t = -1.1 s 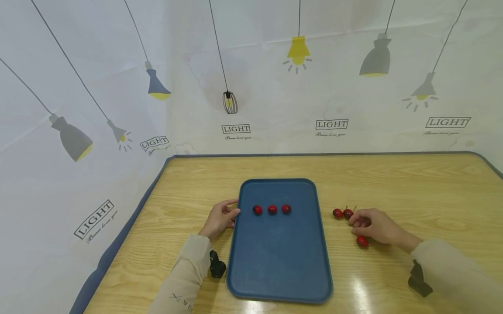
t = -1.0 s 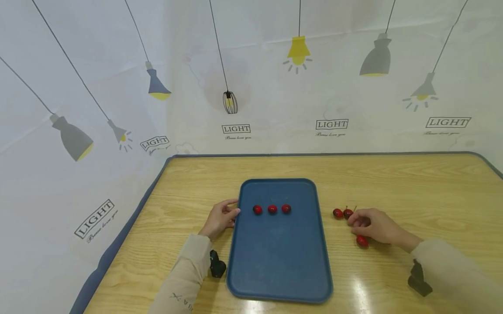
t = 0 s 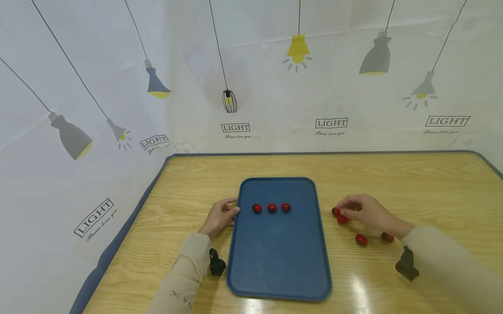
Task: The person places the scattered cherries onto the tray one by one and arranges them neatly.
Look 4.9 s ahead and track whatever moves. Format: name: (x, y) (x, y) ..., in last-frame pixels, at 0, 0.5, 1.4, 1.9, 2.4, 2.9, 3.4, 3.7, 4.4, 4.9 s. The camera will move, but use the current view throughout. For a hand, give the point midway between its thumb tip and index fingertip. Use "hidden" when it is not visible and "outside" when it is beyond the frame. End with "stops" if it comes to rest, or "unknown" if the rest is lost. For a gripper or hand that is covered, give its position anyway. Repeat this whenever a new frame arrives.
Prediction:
red cherry: (342, 219) (317, 211) (301, 208) stops
right hand: (335, 208) (316, 198) (297, 194) (297, 194) (297, 196) (298, 196) (298, 196) (298, 194) (304, 189) (328, 192)

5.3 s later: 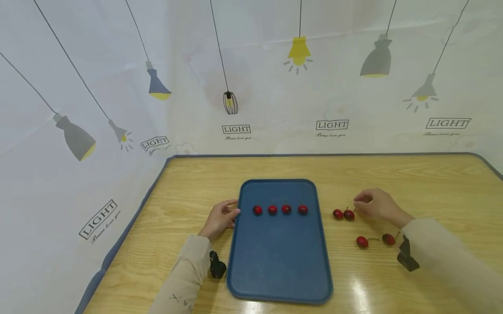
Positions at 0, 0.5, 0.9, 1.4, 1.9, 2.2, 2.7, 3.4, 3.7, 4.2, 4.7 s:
red cherry: (349, 215) (349, 215) (349, 215) (349, 216) (353, 218) (355, 218) (355, 220) (355, 220) (356, 220) (357, 222) (357, 224)
right hand: (349, 201) (352, 206) (350, 206) (344, 205) (343, 206) (343, 206) (345, 209) (344, 208) (344, 207) (345, 209) (343, 213)

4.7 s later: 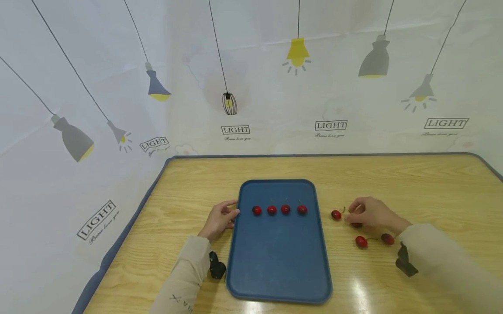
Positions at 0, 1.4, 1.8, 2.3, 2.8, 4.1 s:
red cherry: (357, 224) (360, 226) (357, 223) (350, 217) (347, 207) (270, 227)
right hand: (342, 213) (345, 214) (342, 210) (344, 203) (344, 199) (270, 215)

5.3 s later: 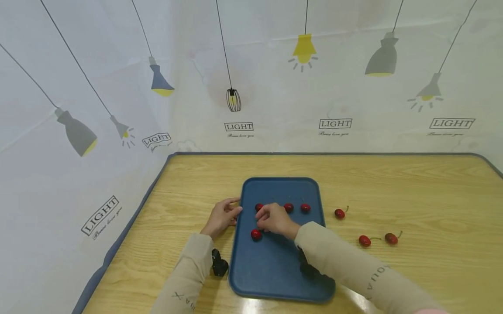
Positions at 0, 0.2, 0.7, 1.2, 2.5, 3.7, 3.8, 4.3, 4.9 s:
right hand: (258, 219) (259, 220) (259, 220) (259, 220) (306, 204) (340, 205) stops

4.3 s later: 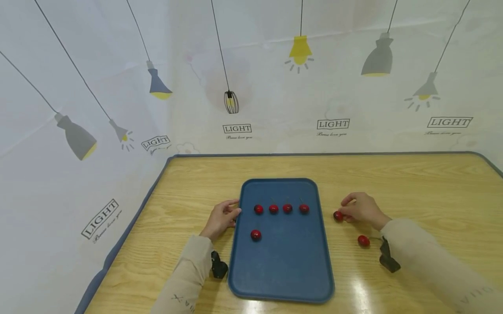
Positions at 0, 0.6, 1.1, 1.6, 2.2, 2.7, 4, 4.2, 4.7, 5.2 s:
red cherry: (338, 216) (336, 217) (336, 217) (336, 219) (337, 221) (336, 220) (308, 217) (297, 222) (279, 235) (276, 238)
right hand: (337, 206) (337, 208) (333, 208) (325, 208) (324, 211) (326, 207) (307, 206) (297, 209) (277, 219) (272, 222)

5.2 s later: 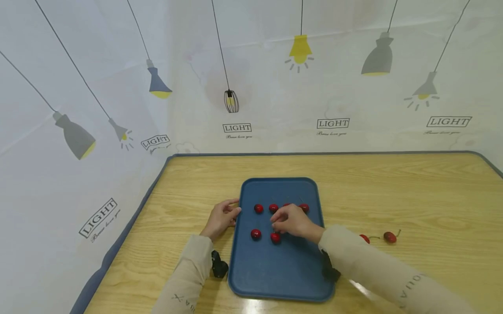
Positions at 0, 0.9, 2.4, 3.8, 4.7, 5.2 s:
right hand: (272, 221) (273, 219) (273, 220) (273, 222) (338, 208) (380, 214)

